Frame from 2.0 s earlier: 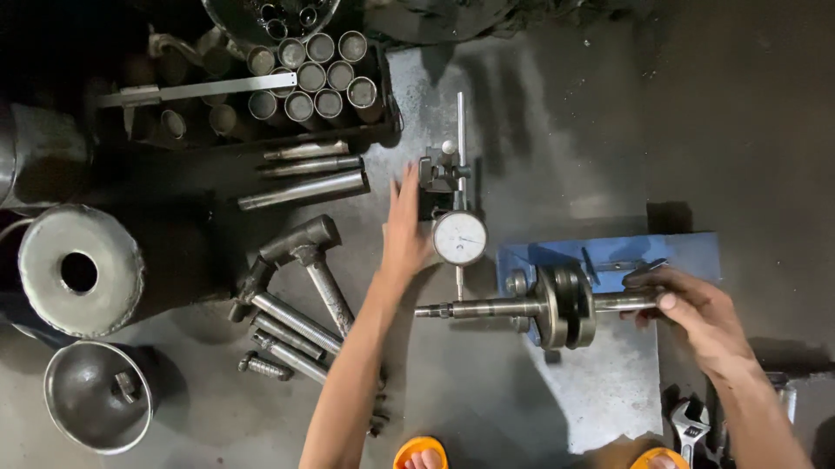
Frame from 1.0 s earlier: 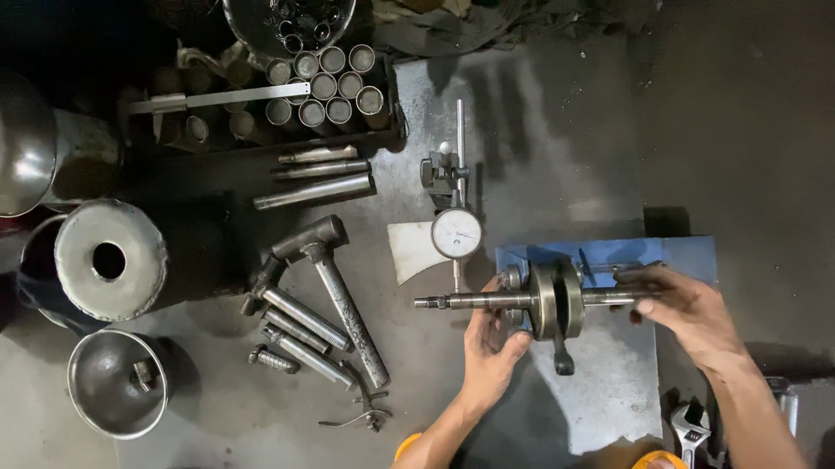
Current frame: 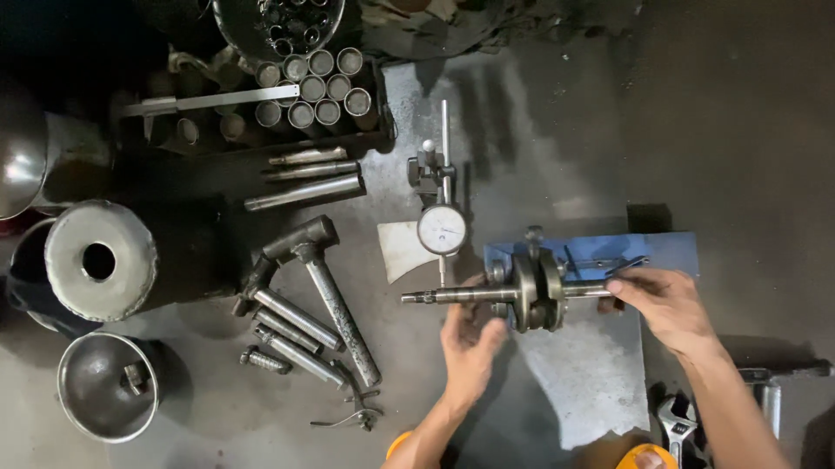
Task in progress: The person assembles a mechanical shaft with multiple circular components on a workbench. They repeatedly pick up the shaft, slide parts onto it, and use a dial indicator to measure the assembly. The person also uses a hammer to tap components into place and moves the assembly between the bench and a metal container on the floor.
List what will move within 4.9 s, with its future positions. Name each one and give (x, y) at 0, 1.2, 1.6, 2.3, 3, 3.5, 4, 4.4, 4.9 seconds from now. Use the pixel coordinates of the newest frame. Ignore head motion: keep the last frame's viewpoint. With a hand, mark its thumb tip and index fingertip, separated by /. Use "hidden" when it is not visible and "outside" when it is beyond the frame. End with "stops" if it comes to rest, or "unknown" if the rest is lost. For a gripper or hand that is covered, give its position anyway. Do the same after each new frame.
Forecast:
steel crankshaft with connecting rod: (536, 292) (272, 420) (266, 393) (229, 449) stops
small hammer with shiny steel handle: (287, 311) (287, 311) (287, 311) (287, 311) (233, 267) outside (218, 452) (254, 421) (241, 279)
short thick threaded bolt: (265, 361) (265, 361) (265, 361) (224, 341) outside (225, 447) (253, 420) (250, 414) (218, 374)
left hand: (503, 325)/(483, 286) outside (250, 445)/(245, 440) (226, 451)/(217, 439) outside (220, 458)/(192, 463) (254, 442)/(220, 446) (255, 447)/(229, 444) (212, 394)/(192, 396)
right hand: (613, 290)/(608, 290) (285, 380)/(278, 377) outside/(237, 464) (222, 367)/(237, 349) (271, 282)/(281, 265) outside (202, 420)/(210, 445) (303, 454)/(265, 438) (248, 301)/(243, 276)

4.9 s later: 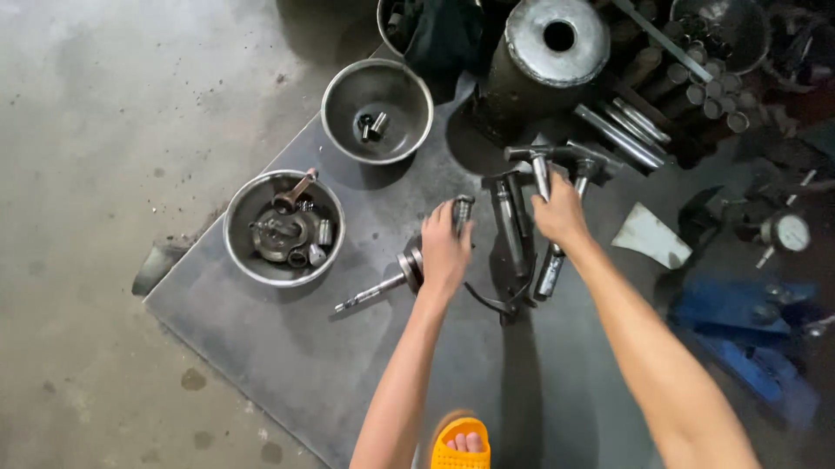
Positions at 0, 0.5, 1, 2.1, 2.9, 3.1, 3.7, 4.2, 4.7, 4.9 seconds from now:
steel crankshaft with connecting rod: (416, 267) (424, 272) (790, 403) (834, 435) (785, 425) (784, 426) (787, 423) (793, 427) (746, 422) (722, 418)
small hammer with shiny steel handle: (541, 179) (539, 226) stops
short thick threaded bolt: (462, 215) (476, 253) stops
left hand: (473, 226)/(457, 210) (384, 289)/(391, 281) (606, 356)/(604, 330) (742, 395)/(742, 384) (805, 431)/(772, 379) (801, 433)/(777, 384) (825, 435)/(782, 385) (808, 434)/(774, 384) (773, 421)/(751, 376) (696, 314)/(722, 285)
right hand: (535, 197)/(547, 179) (467, 261)/(460, 245) outside outside outside/(766, 468) outside/(758, 464) outside/(758, 460) outside/(779, 453) outside/(788, 456) outside/(757, 467)

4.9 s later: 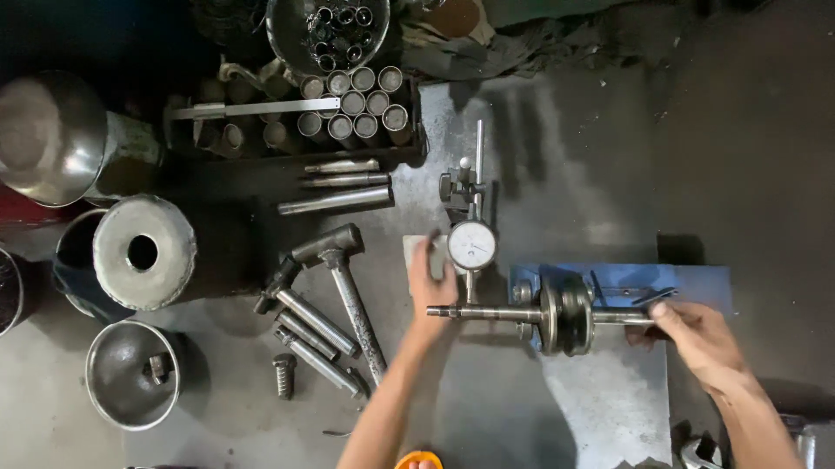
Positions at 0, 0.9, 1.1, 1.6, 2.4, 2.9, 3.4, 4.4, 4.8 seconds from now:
steel crankshaft with connecting rod: (565, 314) (573, 323) (567, 320) (564, 319) (569, 321) (569, 324) (569, 323) (695, 405) outside
dial indicator on magnetic stand: (467, 221) (473, 225) (471, 225) (467, 227) (471, 228) (472, 231) (485, 224) stops
left hand: (454, 264)/(439, 229) (461, 217)/(452, 169) (457, 222)/(454, 169) (459, 224)/(453, 168) (456, 224)/(450, 169) (456, 226)/(452, 170) (452, 238)/(440, 188) (599, 352)/(636, 350) outside
right hand: (649, 318)/(640, 317) (668, 313)/(653, 313) (667, 307)/(645, 308) (651, 327)/(641, 294) (664, 323)/(650, 304) (669, 319)/(652, 316) (669, 317)/(656, 314) (658, 461)/(752, 348) outside

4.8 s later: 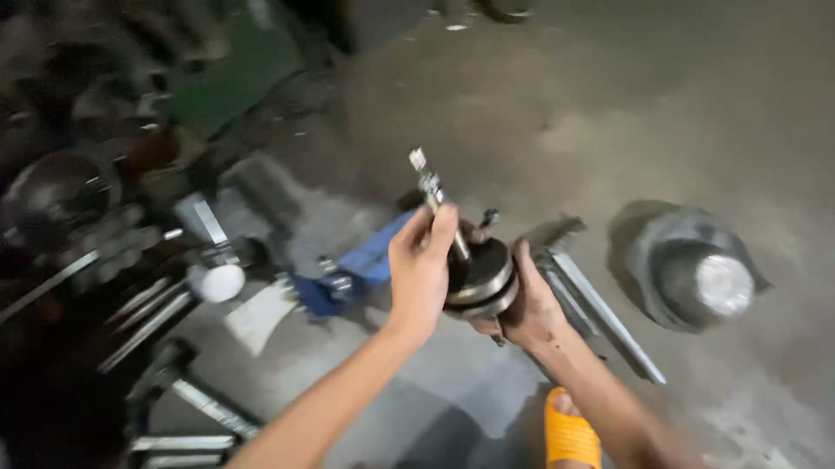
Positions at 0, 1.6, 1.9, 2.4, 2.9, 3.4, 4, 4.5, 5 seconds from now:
steel crankshaft with connecting rod: (478, 274) (798, 281) (616, 243) (320, 342) (303, 339) (320, 333) (330, 335) stops
left hand: (458, 208)/(464, 233) (550, 300)/(542, 281) (538, 264)/(522, 233) (282, 386)/(262, 363) (281, 371)/(279, 377) (297, 374)/(279, 356) (294, 377)/(275, 351) (293, 379)/(273, 353) (294, 376)/(278, 357)
right hand: (517, 244)/(475, 260) (773, 290)/(820, 256) (634, 303)/(667, 178) (386, 318)/(368, 298) (347, 315)/(329, 309) (363, 316)/(348, 292) (389, 301)/(392, 299) (392, 294)/(401, 295) (388, 308)/(378, 286)

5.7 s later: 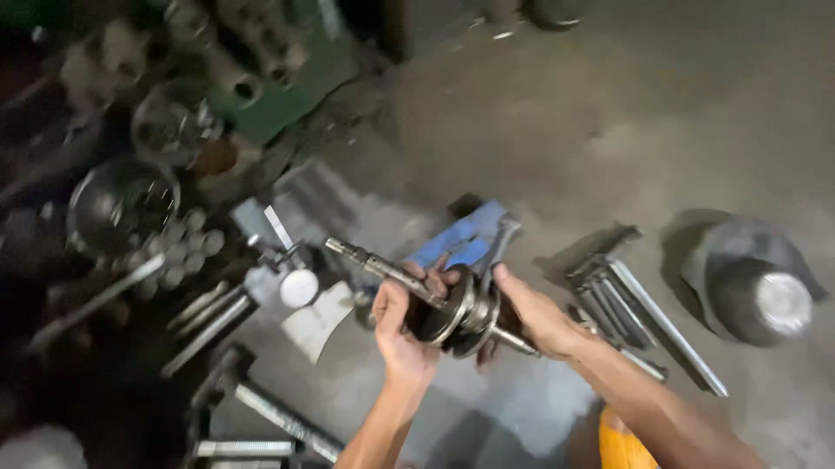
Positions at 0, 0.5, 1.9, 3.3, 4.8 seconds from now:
steel crankshaft with connecting rod: (461, 310) (648, 284) (543, 265) (387, 307) (388, 310)
left hand: (388, 279)/(417, 276) (673, 238)/(622, 235) (472, 273)/(471, 252) (362, 340)/(339, 316) (361, 341)/(341, 317)
right hand: (499, 270)/(458, 299) (656, 302)/(661, 283) (588, 294)/(584, 235) (438, 269)/(452, 278) (446, 286)/(445, 279)

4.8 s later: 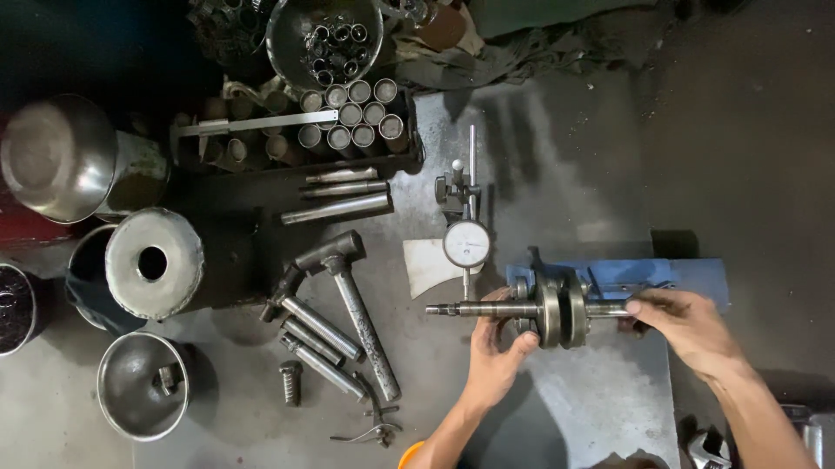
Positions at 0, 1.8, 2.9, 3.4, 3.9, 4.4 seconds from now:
steel crankshaft with connecting rod: (560, 307) (655, 277) outside outside outside (729, 385)
left hand: (537, 338)/(516, 292) (669, 174)/(684, 201) outside outside outside (645, 380)/(644, 342)
right hand: (632, 314)/(629, 303) outside outside unknown

